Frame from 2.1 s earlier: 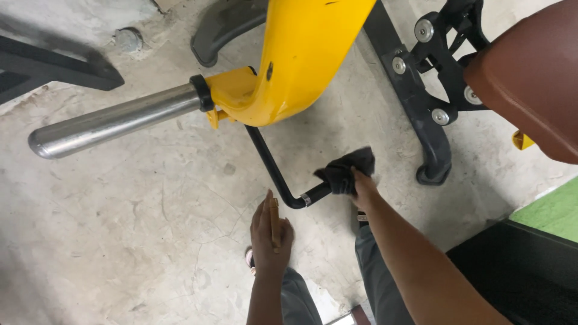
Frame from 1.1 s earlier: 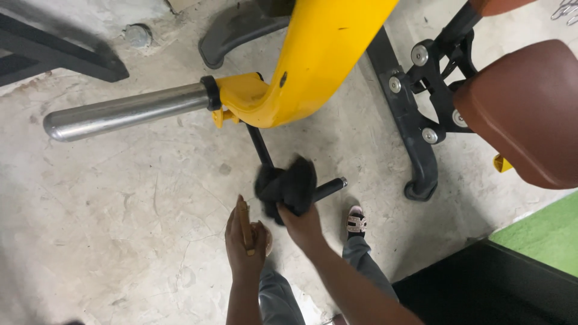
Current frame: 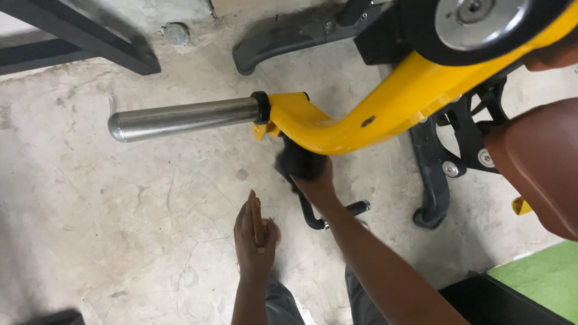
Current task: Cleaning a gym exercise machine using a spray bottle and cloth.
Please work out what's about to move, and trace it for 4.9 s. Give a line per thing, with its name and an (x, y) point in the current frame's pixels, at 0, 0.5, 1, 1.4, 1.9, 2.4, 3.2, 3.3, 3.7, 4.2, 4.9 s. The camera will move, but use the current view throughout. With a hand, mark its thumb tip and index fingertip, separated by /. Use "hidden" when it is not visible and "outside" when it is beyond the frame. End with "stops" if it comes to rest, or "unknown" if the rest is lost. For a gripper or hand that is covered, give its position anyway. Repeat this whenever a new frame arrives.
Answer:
black cloth: (299, 162) (290, 165) (299, 199) (274, 188) (135, 131) (167, 129) (107, 148) (110, 120) (245, 92) (245, 87) (254, 104)
amber spray bottle with gold trigger: (263, 227) (247, 219) (217, 202) (198, 192) (157, 207) (149, 219) (148, 238) (144, 235) (169, 226) (175, 230) (175, 227)
left hand: (269, 221)/(252, 192) (252, 212)/(235, 182) (223, 191)/(200, 162) (201, 166)/(191, 159) (160, 189)/(110, 164) (156, 204)/(105, 181) (151, 225)/(107, 201) (147, 226)/(104, 202) (173, 218)/(132, 189) (183, 217)/(140, 188) (178, 216)/(141, 191)
right hand: (292, 175)/(309, 155) (289, 174)/(293, 159) (307, 224)/(316, 197) (282, 210)/(294, 183) (161, 146)/(142, 114) (209, 141)/(192, 101) (134, 129)/(120, 110) (140, 119)/(136, 99) (250, 119)/(259, 93) (254, 111)/(262, 62) (256, 88)/(270, 88)

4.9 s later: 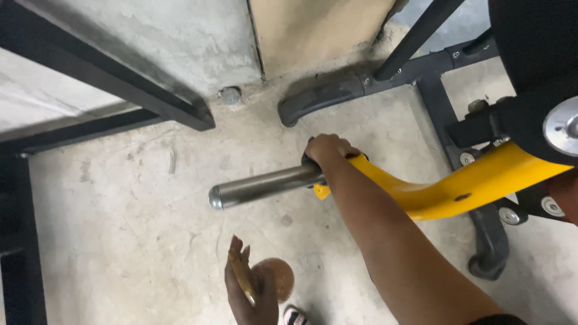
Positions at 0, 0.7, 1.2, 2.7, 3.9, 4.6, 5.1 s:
black cloth: (310, 161) (301, 150) (346, 222) (362, 267) (384, 243) (403, 258) (384, 268)
amber spray bottle with gold trigger: (258, 278) (280, 275) (312, 273) (384, 302) (396, 280) (400, 289) (446, 294)
left hand: (260, 268)/(231, 246) (282, 266)/(251, 241) (314, 263)/(286, 235) (391, 291)/(369, 255) (400, 275)/(395, 247) (405, 283)/(399, 253) (444, 285)/(438, 243)
right hand: (313, 148)/(323, 146) (306, 183)/(301, 170) (358, 229)/(357, 223) (384, 279)/(372, 263) (384, 264)/(392, 249) (408, 279)/(411, 260) (391, 300)/(388, 273)

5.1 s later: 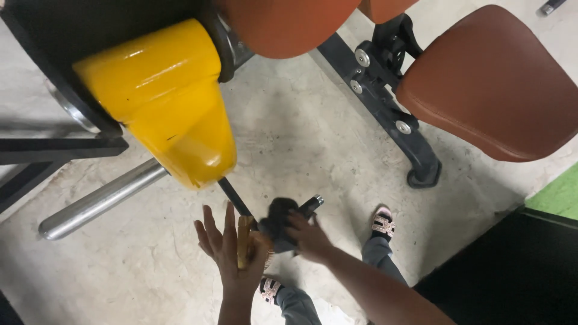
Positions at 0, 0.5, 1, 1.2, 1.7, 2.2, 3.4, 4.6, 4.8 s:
black cloth: (281, 223) (340, 192) (357, 133) (374, 115) (443, 103) (515, 99) (478, 35) (528, 131) (535, 91)
amber spray bottle with gold trigger: (252, 245) (296, 250) (373, 222) (405, 207) (436, 172) (416, 135) (421, 127) (477, 134) (476, 124)
left hand: (256, 236)/(233, 203) (302, 247)/(283, 199) (378, 219)/(369, 161) (409, 207)/(390, 133) (442, 170)/(434, 118) (415, 135)/(417, 86) (428, 122)/(410, 85) (484, 138)/(479, 127) (475, 130)/(490, 94)
right hand: (294, 248)/(285, 226) (357, 190)/(345, 189) (370, 152)/(353, 146) (390, 129)/(378, 123) (454, 110)/(467, 92) (473, 138)/(496, 96) (445, 66)/(465, 37) (527, 132)/(526, 131) (497, 103)/(524, 83)

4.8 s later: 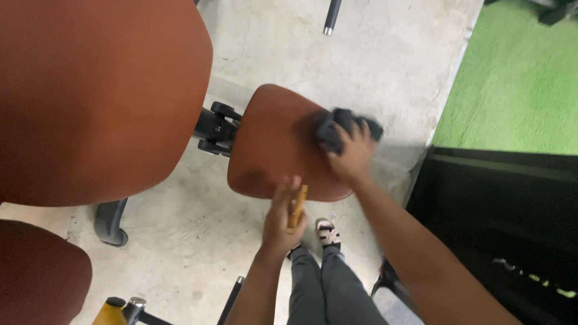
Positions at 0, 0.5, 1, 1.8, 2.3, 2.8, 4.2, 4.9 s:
black cloth: (345, 129) (332, 165) (276, 118) (344, 117) (261, 80) (359, 134) (323, 181) (363, 194)
amber spray bottle with gold trigger: (297, 211) (233, 210) (251, 164) (254, 143) (260, 140) (257, 152) (203, 209) (262, 179)
left hand: (301, 213)/(294, 181) (236, 199)/(206, 178) (248, 157)/(219, 135) (250, 137)/(227, 117) (257, 136)/(243, 117) (253, 147)/(236, 123) (205, 203)/(178, 170) (261, 174)/(245, 139)
right hand: (325, 152)/(334, 127) (325, 203)/(322, 178) (277, 160)/(263, 135) (352, 133)/(343, 112) (260, 107)/(250, 84) (355, 157)/(359, 130) (318, 220)/(309, 208) (380, 186)/(364, 178)

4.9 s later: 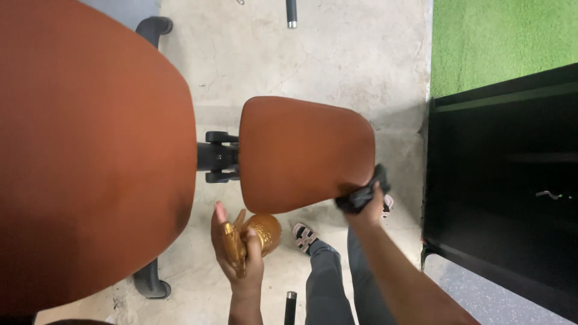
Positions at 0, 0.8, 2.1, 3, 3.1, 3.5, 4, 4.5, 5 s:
black cloth: (364, 192) (317, 126) (263, 107) (207, 161) (209, 144) (213, 136) (224, 187) (226, 175) (223, 159)
amber spray bottle with gold trigger: (249, 238) (271, 200) (220, 205) (216, 251) (218, 251) (220, 248) (220, 263) (223, 258) (227, 256)
left hand: (248, 233)/(218, 208) (270, 195)/(239, 173) (218, 188)/(207, 185) (213, 243)/(205, 243) (214, 242)/(198, 239) (217, 240)/(196, 234) (214, 252)/(199, 250) (217, 248)/(199, 245) (221, 247)/(200, 240)
right hand: (378, 180)/(361, 175) (321, 168)/(312, 143) (265, 145)/(255, 113) (192, 175)/(208, 158) (194, 168)/(205, 150) (196, 149)/(217, 133) (224, 221)/(226, 200) (224, 209)/(208, 190) (212, 194)/(213, 162)

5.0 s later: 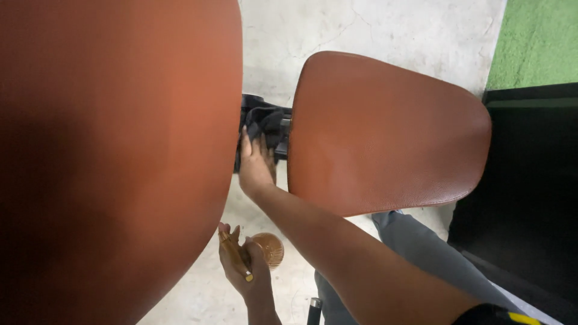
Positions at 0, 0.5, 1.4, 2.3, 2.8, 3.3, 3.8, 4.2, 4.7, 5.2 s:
black cloth: (263, 126) (236, 184) (278, 96) (350, 99) (368, 127) (459, 9) outside outside outside hidden
amber spray bottle with gold trigger: (252, 253) (249, 260) (263, 273) (327, 192) (304, 212) (392, 149) (269, 67) outside hidden hidden
left hand: (248, 241)/(222, 226) (249, 252)/(217, 234) (256, 262)/(214, 251) (322, 181)/(301, 158) (302, 199)/(283, 189) (375, 136)/(334, 109) (257, 42)/outside outside unknown
right hand: (241, 165)/(250, 127) (248, 199)/(237, 179) (296, 142)/(275, 114) (349, 144)/(337, 80) (378, 142)/(374, 102) (464, 24)/outside outside outside unknown

